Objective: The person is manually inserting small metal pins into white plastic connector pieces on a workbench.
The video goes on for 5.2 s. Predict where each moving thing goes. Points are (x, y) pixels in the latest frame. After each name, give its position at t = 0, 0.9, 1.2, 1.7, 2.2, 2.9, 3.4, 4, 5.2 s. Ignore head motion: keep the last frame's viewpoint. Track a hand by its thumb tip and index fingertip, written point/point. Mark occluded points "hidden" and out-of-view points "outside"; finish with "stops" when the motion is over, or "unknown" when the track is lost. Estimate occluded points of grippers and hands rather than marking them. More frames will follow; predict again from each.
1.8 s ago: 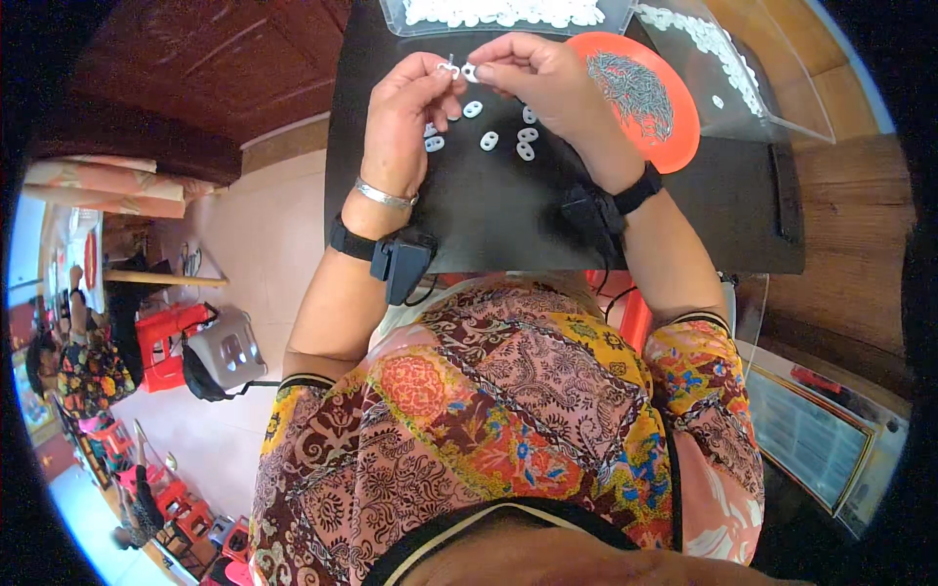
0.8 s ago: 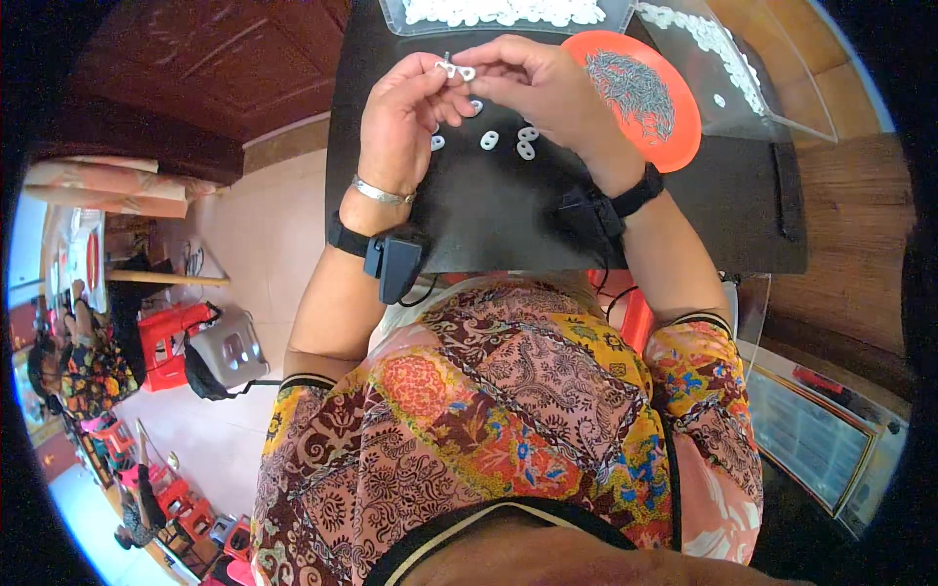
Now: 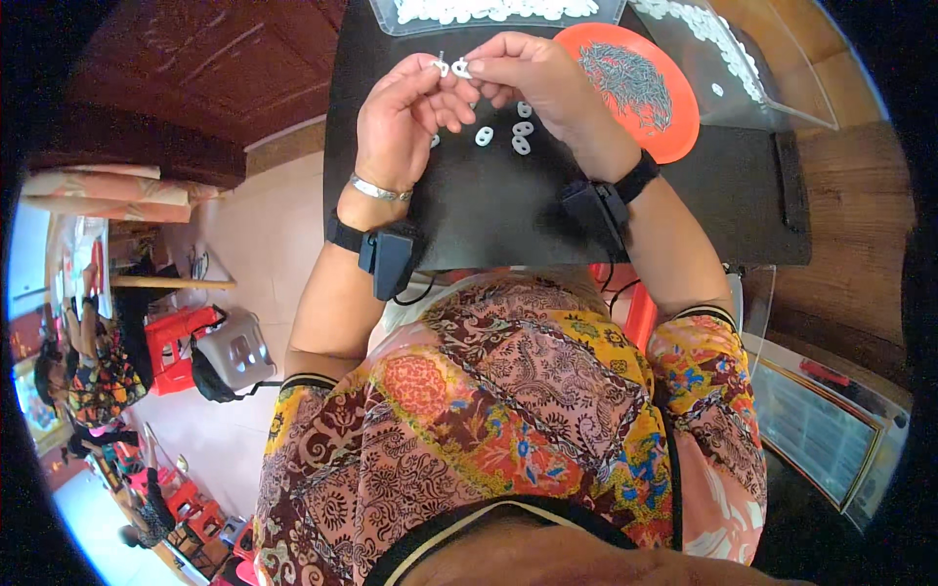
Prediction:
white oval two-hole connector with metal pin: (441, 67) (457, 80) (458, 82) (457, 82) (454, 82) (456, 83) (458, 84) (455, 88) (467, 89)
left hand: (430, 68)/(449, 79) (453, 78)/(462, 92) (453, 81)/(461, 95) (451, 83)/(460, 98) (448, 81)/(456, 98) (434, 71)/(460, 85) (432, 72)/(456, 89) (439, 68)/(455, 90) (447, 73)/(462, 106)
right hand: (475, 66)/(465, 64) (483, 53)/(471, 47) (478, 58)/(468, 50) (475, 60)/(467, 52) (463, 74)/(452, 62) (461, 90)/(450, 58) (462, 96)/(451, 61) (457, 100)/(445, 62) (468, 99)/(458, 80)

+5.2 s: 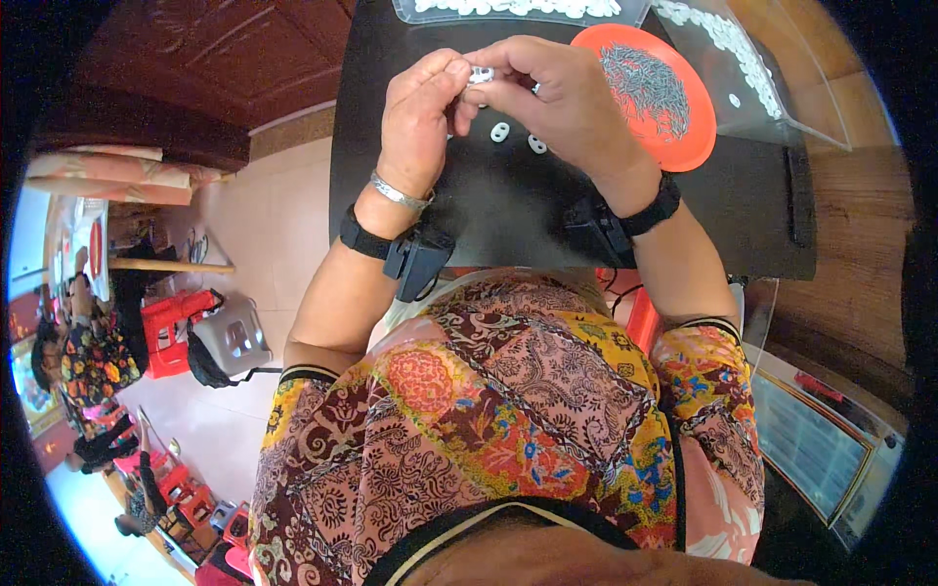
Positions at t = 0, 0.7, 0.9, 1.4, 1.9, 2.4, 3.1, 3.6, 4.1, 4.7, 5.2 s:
white oval two-hole connector with metal pin: (481, 78) (541, 1) hidden hidden hidden hidden hidden hidden hidden hidden hidden
white oval two-hole connector: (481, 72) outside hidden hidden hidden hidden hidden hidden hidden hidden hidden
white oval two-hole connector: hidden (481, 51) (481, 51) (481, 51) (481, 51) (481, 51) (466, 27) (459, 51) (471, 61) (471, 57) (480, 69)
left hand: (461, 60)/(474, 95) (419, 51)/(439, 75) (418, 39)/(436, 63) (417, 39)/(434, 63) (420, 43)/(433, 66) (398, 33)/(414, 54) (434, 38)/(451, 57) (455, 52)/(465, 67) (466, 65)/(477, 81) (464, 59)/(470, 71) (476, 68)/(479, 84)
right hand: (481, 88)/(472, 68) (548, 10)/outside unknown

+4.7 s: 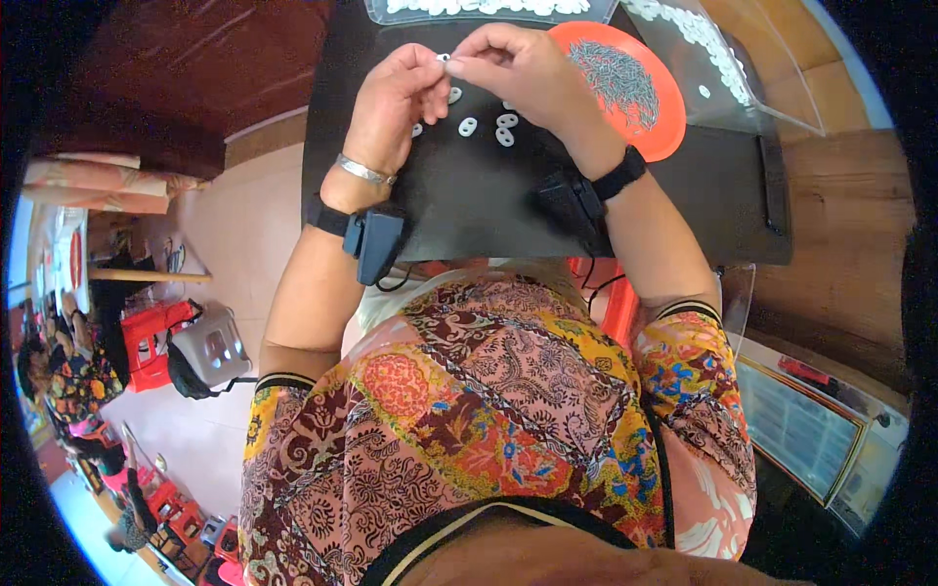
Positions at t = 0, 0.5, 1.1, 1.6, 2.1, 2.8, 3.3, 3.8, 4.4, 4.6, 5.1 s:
small metal pin: hidden hidden hidden hidden hidden hidden (512, 32) (449, 55) (452, 63) (461, 64) (443, 64)
left hand: (436, 61)/(441, 72) (447, 69)/(451, 85) (432, 65)/(435, 80) (433, 64)/(436, 79) (431, 64)/(435, 79) (434, 61)/(438, 72) (438, 63)/(440, 73) (444, 64)/(446, 76) (447, 70)/(447, 83) (444, 69)/(443, 84) (445, 76)/(444, 92)
right hand: (456, 66)/(458, 62) (472, 64)/(473, 58) (591, 84)/(586, 77) (588, 70)/(588, 70) (626, 75)/(626, 67) (616, 117)/(618, 114) (521, 35)/(509, 28) (458, 48)/(451, 52) (457, 56)/(460, 64) (462, 53)/(462, 61) (454, 63)/(461, 72)

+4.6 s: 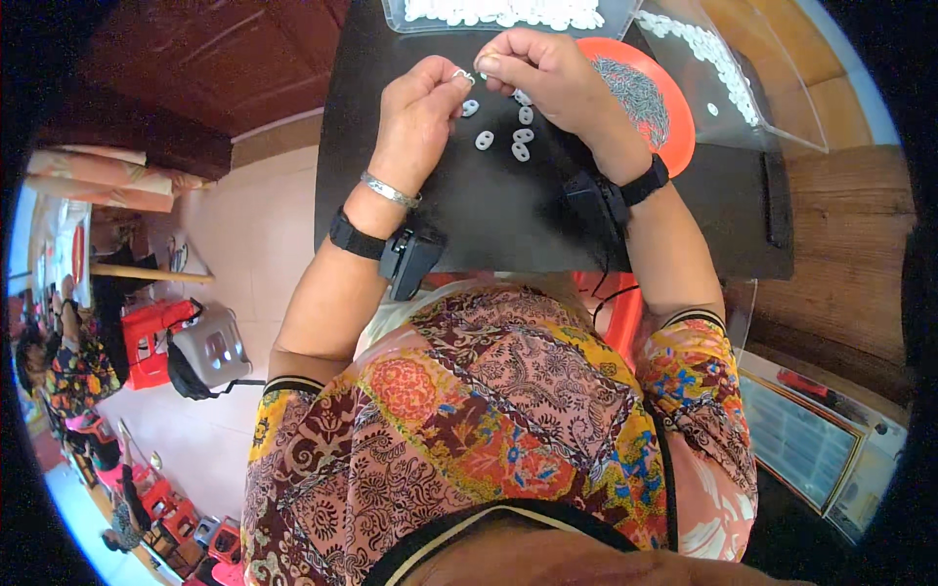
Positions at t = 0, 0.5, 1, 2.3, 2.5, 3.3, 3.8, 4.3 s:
white oval two-hole connector: (463, 75) (463, 78) (454, 76) (407, 50) (413, 46) (402, 42) (443, 57) (438, 60)
white oval two-hole connector: (484, 141) (484, 141) (484, 141) (484, 141) (484, 141) (479, 122) (453, 64) (453, 75)
small metal pin: (482, 76) (465, 75) (459, 69) (411, 41) (417, 39) (435, 46) (445, 50) (441, 52)
left hand: (466, 81)/(464, 96) (465, 87)/(464, 104) (451, 76)/(455, 91) (403, 52)/(412, 60) (408, 51)/(419, 58) (383, 36)/(394, 48) (431, 59)/(444, 70) (437, 61)/(443, 69)
right hand: (484, 66)/(482, 73) (476, 75)/(481, 84) (488, 60)/(475, 53) (624, 57)/(619, 60) (615, 112)/(610, 106) (487, 121)/(475, 107) (465, 58)/(458, 53) (447, 83)/(452, 73)

